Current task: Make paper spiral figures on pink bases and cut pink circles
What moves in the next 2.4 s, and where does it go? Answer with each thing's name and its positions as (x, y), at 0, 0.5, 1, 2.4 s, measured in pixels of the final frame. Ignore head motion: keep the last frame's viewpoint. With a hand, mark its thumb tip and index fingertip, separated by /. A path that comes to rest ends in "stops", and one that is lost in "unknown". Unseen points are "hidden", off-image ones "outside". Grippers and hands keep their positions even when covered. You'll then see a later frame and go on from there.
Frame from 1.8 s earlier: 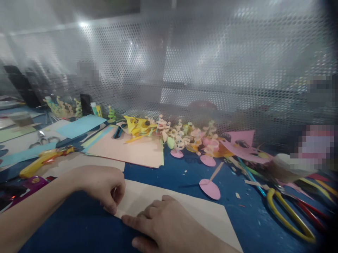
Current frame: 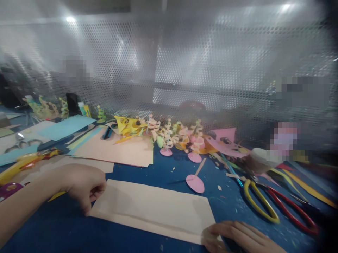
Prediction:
peach paper sheet: (153, 209) (153, 212) (196, 150) (207, 139)
left hand: (84, 210)/(87, 204) (106, 193)/(113, 197) (163, 112)/(173, 129) (201, 133)/(203, 131)

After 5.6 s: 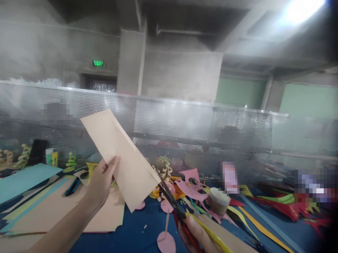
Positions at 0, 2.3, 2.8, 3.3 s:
peach paper sheet: (121, 158) (125, 159) (130, 167) (136, 172)
scissors with yellow and red handles: (182, 218) hidden (181, 211) (182, 211)
left hand: (120, 157)/(122, 151) (123, 157)/(126, 153) (130, 164)/(134, 159) (136, 170)/(140, 166)

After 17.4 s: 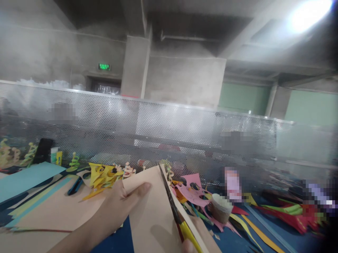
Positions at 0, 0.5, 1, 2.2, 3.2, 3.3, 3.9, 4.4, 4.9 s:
peach paper sheet: (152, 218) (136, 216) (88, 228) stops
scissors with yellow and red handles: hidden hidden outside (231, 242) (225, 248) stops
narrow peach paper strip: (191, 225) (191, 225) (191, 225) outside (154, 247) (162, 250) outside outside outside
left hand: (152, 185)/(156, 188) (145, 185)/(148, 187) (104, 166)/(104, 167) (159, 251)/outside outside outside outside (142, 252)/(145, 252) (154, 243)/(149, 238)

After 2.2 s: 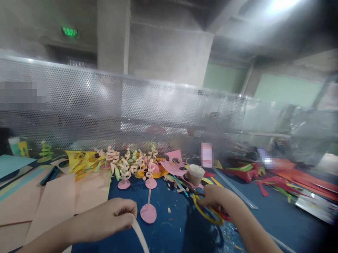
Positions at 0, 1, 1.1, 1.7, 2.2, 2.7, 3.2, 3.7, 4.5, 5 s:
scissors with yellow and red handles: (200, 199) (193, 206) stops
narrow peach paper strip: (139, 235) (133, 217) (140, 219) (129, 227) (133, 238) (131, 231) (122, 236) (111, 237) (109, 239) (111, 243)
left hand: (135, 221)/(130, 233) (125, 233)/(127, 245) (125, 232)/(127, 243) (119, 231)/(123, 244) (122, 223)/(126, 223) (131, 216)/(128, 211) (130, 213)/(128, 207) (128, 209)/(126, 204) (127, 213)/(128, 209) (125, 215)/(127, 215)
right hand: (204, 200)/(207, 207) (140, 235)/(137, 226) (139, 225)/(136, 218) (142, 226)/(135, 228) (136, 226)/(132, 230) (133, 206)/(134, 213) (136, 205)/(135, 212) (135, 211)/(130, 212) (132, 211)/(129, 215) (131, 209)/(131, 212)

